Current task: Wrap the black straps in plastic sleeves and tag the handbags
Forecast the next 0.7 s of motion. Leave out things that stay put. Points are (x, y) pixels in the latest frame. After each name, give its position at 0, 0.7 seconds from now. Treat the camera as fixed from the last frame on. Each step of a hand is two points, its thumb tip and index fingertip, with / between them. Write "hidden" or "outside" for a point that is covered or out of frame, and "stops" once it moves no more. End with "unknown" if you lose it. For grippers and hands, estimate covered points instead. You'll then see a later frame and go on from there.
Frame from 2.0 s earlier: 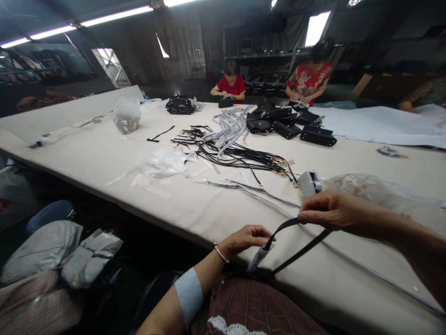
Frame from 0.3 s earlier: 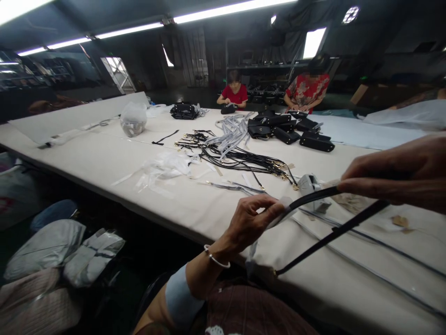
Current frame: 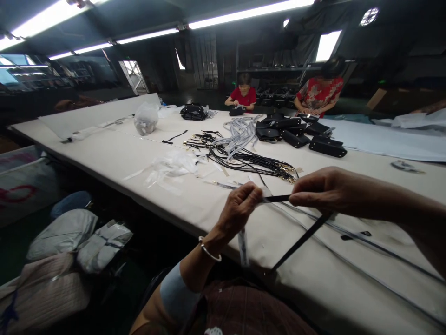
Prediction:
black strap with gold clasps: (310, 198) (308, 172)
translucent plastic sleeve: (243, 240) (237, 205)
left hand: (260, 189)/(253, 203) (245, 196)/(245, 199)
right hand: (287, 205)/(301, 210) (293, 175)/(305, 181)

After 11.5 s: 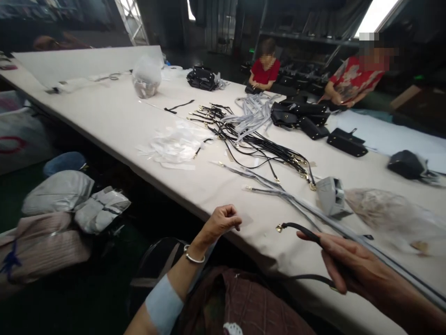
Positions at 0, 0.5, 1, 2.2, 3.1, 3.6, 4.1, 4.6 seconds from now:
black strap with gold clasps: hidden (302, 245) hidden hidden (285, 249) (299, 260) (306, 276) (330, 297)
translucent plastic sleeve: (231, 231) (227, 233) (226, 232) (233, 239) (265, 240) (273, 256) (289, 275) (310, 290)
left hand: (244, 220)/(237, 220) (244, 223)/(242, 232) (233, 218)/(239, 240) (251, 237)/(252, 238) (264, 240)/(257, 240) (281, 255)/(276, 259) (302, 278)/(297, 279) (315, 297)/(311, 290)

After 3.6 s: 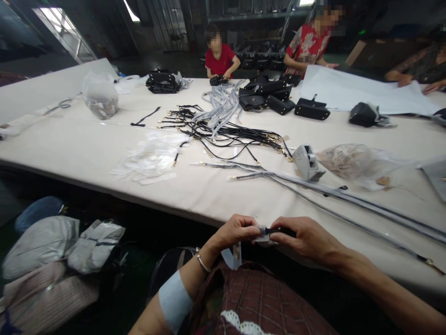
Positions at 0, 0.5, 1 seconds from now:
black strap with gold clasps: (277, 231) (286, 243) (307, 253)
translucent plastic sleeve: (256, 235) (272, 247) (291, 253)
left hand: (261, 232)/(260, 237) (281, 246)/(280, 247) (295, 257)/(293, 252)
right hand: (274, 235)/(274, 237) (287, 243)/(285, 246) (305, 260)/(312, 267)

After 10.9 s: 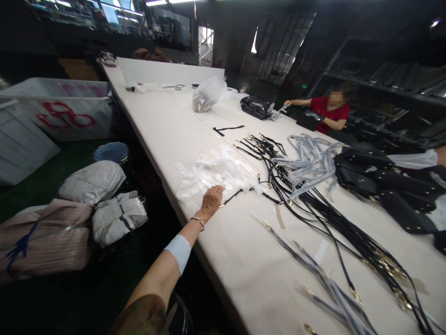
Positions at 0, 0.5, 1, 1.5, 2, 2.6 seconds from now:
black strap with gold clasps: hidden hidden (299, 286) (287, 286) outside (285, 308)
translucent plastic sleeve: hidden hidden (233, 228) (236, 251) (225, 217) (221, 212)
left hand: (219, 195)/(223, 188) (234, 194)/(234, 196) (264, 261)/(266, 261) (222, 194)/(223, 190) (208, 165)/(204, 161) (246, 237)/(246, 237)

